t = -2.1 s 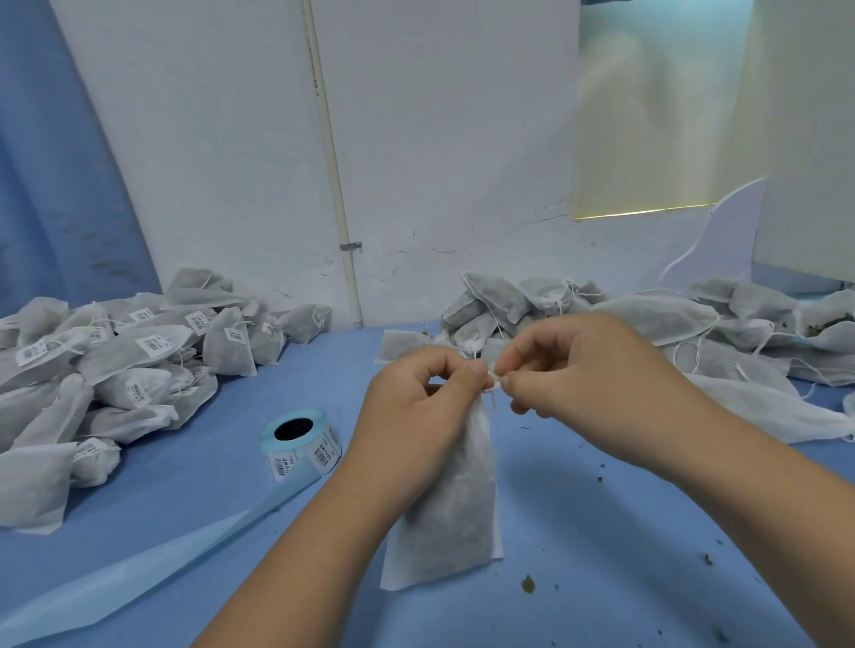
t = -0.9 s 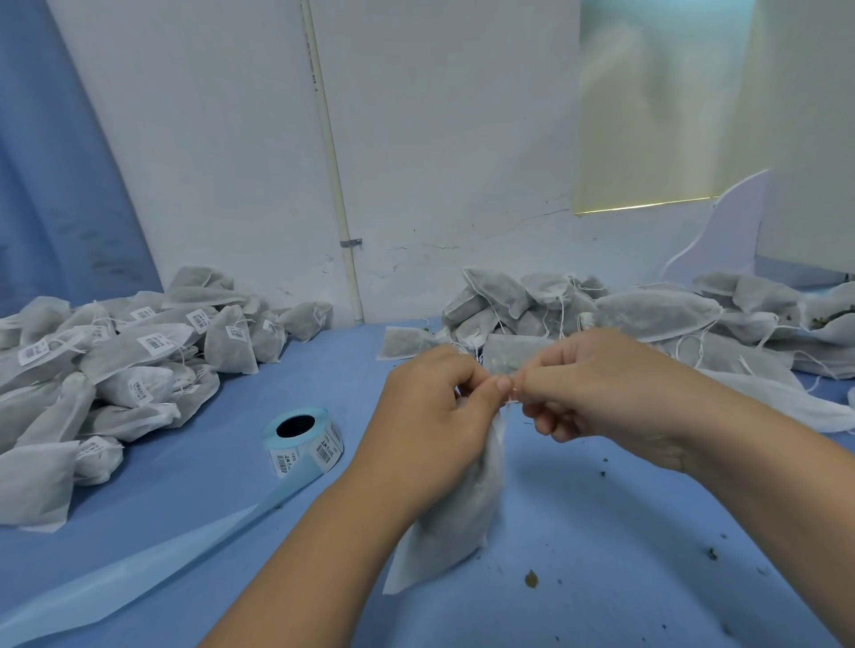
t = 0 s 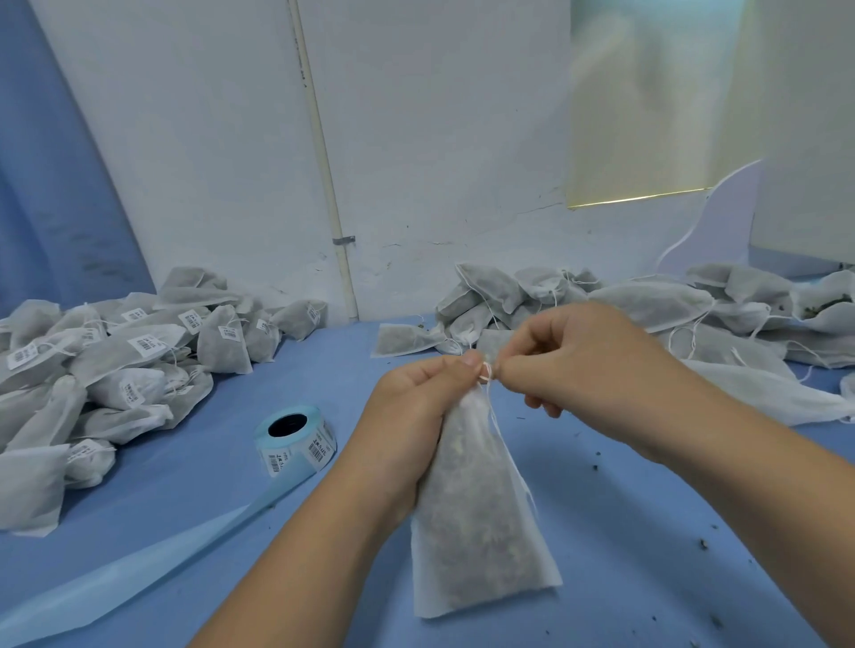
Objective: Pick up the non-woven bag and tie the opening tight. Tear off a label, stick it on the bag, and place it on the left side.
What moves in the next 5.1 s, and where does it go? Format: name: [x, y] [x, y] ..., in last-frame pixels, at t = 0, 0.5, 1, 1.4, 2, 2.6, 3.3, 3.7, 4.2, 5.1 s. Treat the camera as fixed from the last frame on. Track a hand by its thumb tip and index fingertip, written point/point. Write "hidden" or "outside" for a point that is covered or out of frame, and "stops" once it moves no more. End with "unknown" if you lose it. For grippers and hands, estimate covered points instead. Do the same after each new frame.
white non-woven drawstring bag (first): [476, 505] [455, 494] [432, 496] [432, 495] [437, 480] [454, 451] [454, 468] [449, 435] [407, 406] [275, 539]
left hand: [486, 353]/[493, 387] [480, 351]/[496, 378] [483, 370]/[483, 407] [479, 359]/[489, 394] [472, 372]/[473, 397] [476, 369]/[468, 394] [490, 413]/[484, 416] [432, 337]/[460, 381] [423, 369]/[433, 364] [273, 501]/[272, 507]
right hand: [497, 373]/[503, 385] [475, 368]/[495, 392] [499, 384]/[501, 395] [510, 339]/[527, 343] [518, 350]/[553, 345] [543, 344]/[561, 347] [547, 291]/[579, 309] [470, 407]/[480, 420] [461, 421]/[419, 396] [321, 450]/[312, 423]

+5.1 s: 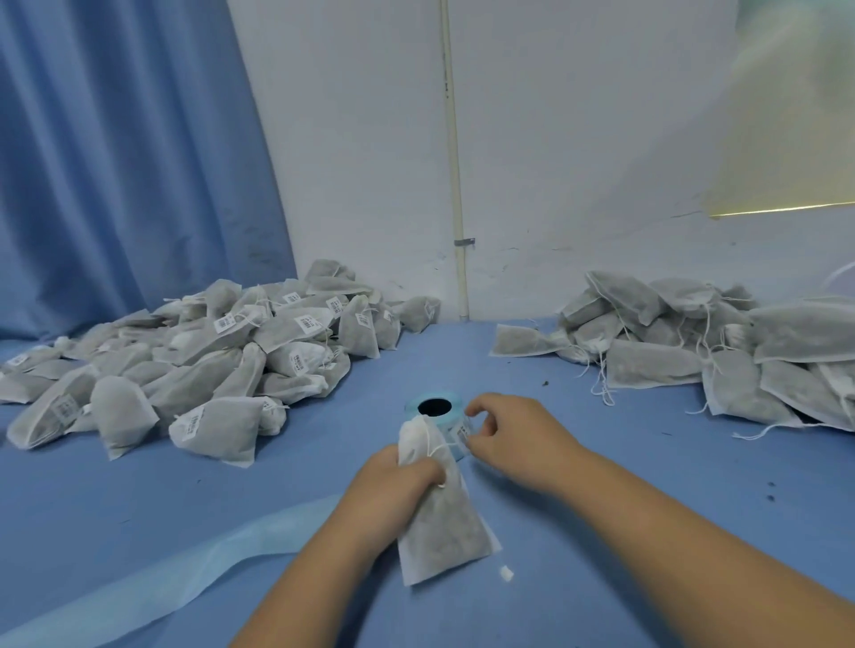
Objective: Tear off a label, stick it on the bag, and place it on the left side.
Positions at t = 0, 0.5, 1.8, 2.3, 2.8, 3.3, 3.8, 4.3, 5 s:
white non-woven drawstring bag (first): [441, 505] [439, 505] [443, 512] [441, 510] [436, 511] [433, 515] [434, 514] [480, 537] [459, 473]
blue label roll with trailing backing strip: [437, 418] [433, 417] [432, 418] [428, 418] [422, 419] [420, 421] [405, 424] stops
white barcode label (first): [462, 433] [458, 434] hidden hidden hidden hidden [508, 432] [437, 408] [470, 384]
left hand: [438, 471]/[438, 476] [435, 466]/[433, 470] [437, 469]/[436, 470] [436, 471]/[439, 469] [438, 470]/[442, 468] [436, 471]/[435, 474] [435, 472]/[436, 474] [483, 476]/[484, 448] [461, 451]/[469, 430]
right hand: [472, 434]/[460, 409] [443, 442]/[426, 421] [457, 435]/[450, 436] [460, 441]/[448, 436] [466, 445]/[455, 445] [469, 438]/[453, 446] [521, 422]/[506, 402] [461, 419]/[432, 407] [489, 381]/[466, 354]

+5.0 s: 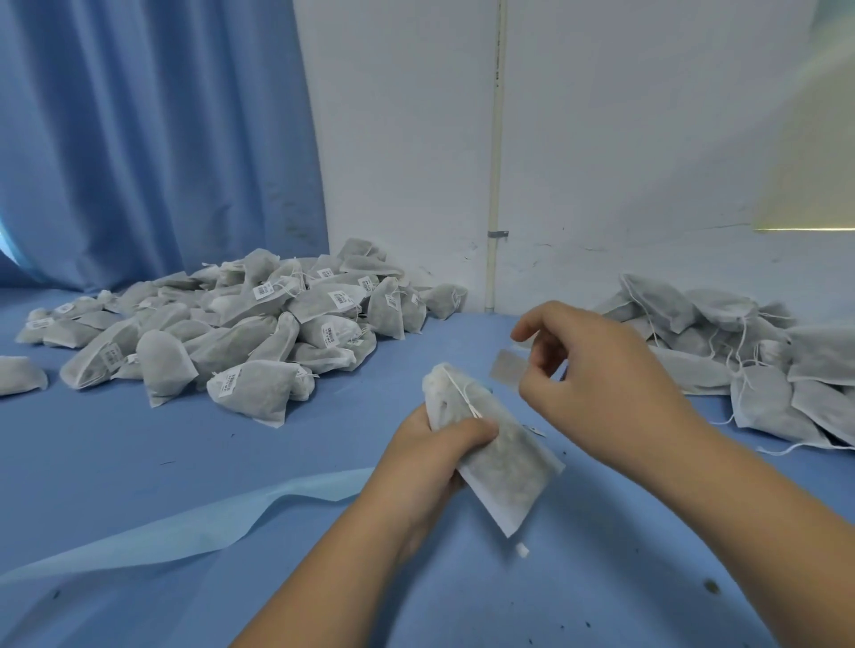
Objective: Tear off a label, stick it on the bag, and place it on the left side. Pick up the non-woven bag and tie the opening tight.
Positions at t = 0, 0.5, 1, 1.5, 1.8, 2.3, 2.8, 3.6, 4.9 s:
white non-woven drawstring bag (first): [492, 449] [486, 452] [487, 448] [519, 448] [525, 451] [478, 416] [440, 370] [369, 261] [369, 261]
white barcode label (first): [512, 366] [510, 381] [508, 396] [507, 411] [512, 421] [467, 382] [430, 343] [380, 266] [380, 266]
left hand: [493, 430]/[499, 413] [491, 431]/[508, 409] [490, 410]/[507, 416] [499, 418]/[514, 407] [508, 434]/[517, 427] [439, 380]/[469, 399] [384, 372]/[420, 379] [464, 413]/[480, 424] [599, 406]/[612, 407]
right hand: [528, 366]/[508, 338] [489, 404]/[454, 356] [486, 423]/[444, 391] [495, 408]/[502, 403] [489, 403]/[507, 411] [470, 392]/[465, 423] [408, 358]/[408, 368] [512, 388]/[482, 380] [653, 337]/[653, 317]

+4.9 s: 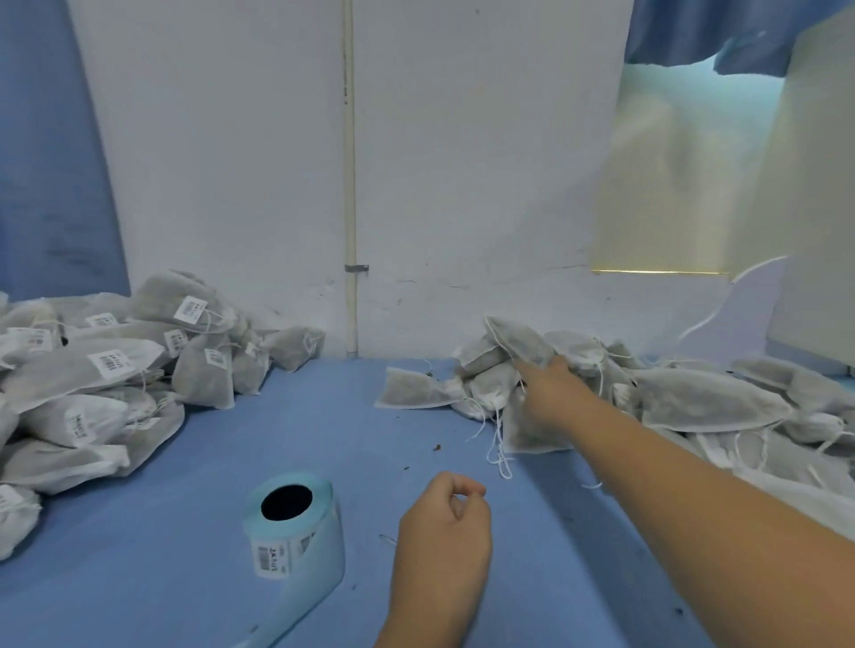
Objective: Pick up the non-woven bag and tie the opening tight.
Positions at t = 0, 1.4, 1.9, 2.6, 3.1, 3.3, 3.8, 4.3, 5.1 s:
white non-woven drawstring bag (second): [522, 343] [572, 564] [627, 582] outside outside outside outside outside outside
left hand: [470, 496]/[485, 498] [546, 519]/[550, 511] [568, 534]/[583, 527] outside outside outside [534, 618]/outside outside outside
right hand: [521, 390]/[518, 365] [574, 536]/[564, 538] [630, 523]/[638, 539] [686, 616]/[706, 622] [615, 572]/[629, 600] [593, 588]/[612, 616] outside outside outside

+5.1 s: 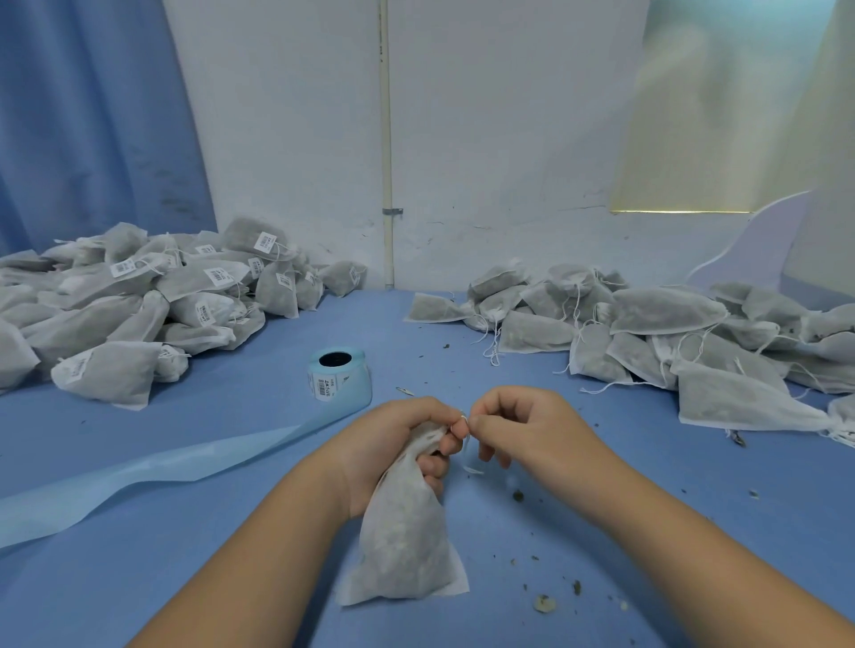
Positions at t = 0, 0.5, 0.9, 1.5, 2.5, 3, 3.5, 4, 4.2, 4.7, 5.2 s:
white non-woven drawstring bag (second): [403, 529] [401, 537] [394, 537] [404, 529] [407, 531] [409, 526] [417, 530] [425, 521] [423, 523] [414, 520] [411, 516]
left hand: [466, 426]/[462, 441] [472, 439]/[473, 457] [475, 444]/[472, 454] [477, 416]/[475, 432] [475, 408]/[467, 431] [470, 391]/[464, 428] [472, 401]/[463, 432] [466, 387]/[466, 417] [468, 389]/[469, 418] [470, 392]/[466, 423] [472, 385]/[472, 418]
right hand: [464, 423]/[464, 435] [472, 444]/[466, 456] [475, 454]/[472, 462] [471, 431]/[473, 421] [477, 426]/[473, 437] [469, 420]/[472, 434] [470, 419]/[474, 433] [467, 412]/[466, 427] [468, 406]/[469, 427] [491, 406]/[499, 416] [515, 374]/[534, 384]

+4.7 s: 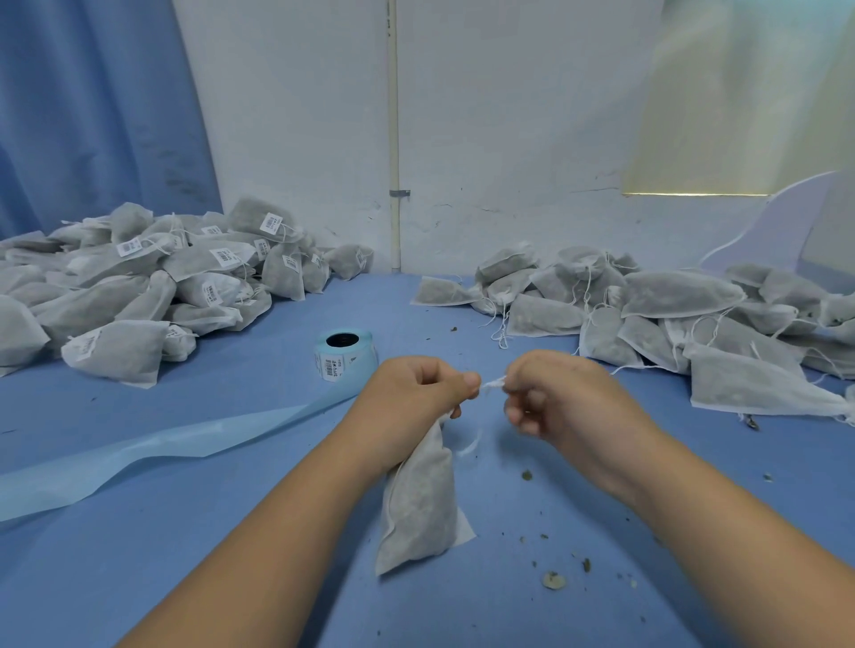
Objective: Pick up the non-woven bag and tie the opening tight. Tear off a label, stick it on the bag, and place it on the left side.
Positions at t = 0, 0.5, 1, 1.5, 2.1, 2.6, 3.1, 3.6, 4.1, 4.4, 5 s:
white non-woven drawstring bag (second): [422, 497] [420, 492] [413, 485] [493, 465] [494, 438] [472, 423] [384, 392] [315, 405] [238, 436] [223, 437] [224, 443]
left hand: [480, 371]/[475, 402] [481, 363]/[482, 396] [475, 366]/[465, 389] [512, 402]/[520, 411] [499, 398]/[490, 420] [485, 376]/[501, 403] [375, 351]/[368, 384] [325, 367]/[300, 375] [270, 401]/[238, 409] [252, 396]/[220, 405] [254, 403]/[216, 412]
right hand: [501, 385]/[509, 394] [527, 351]/[547, 362] [524, 351]/[535, 358] [595, 333]/[609, 337] [574, 322]/[591, 345] [488, 414]/[475, 414] [475, 414]/[457, 413] [458, 426]/[437, 426] [352, 377]/[321, 344] [338, 392]/[320, 355] [335, 395]/[341, 386]

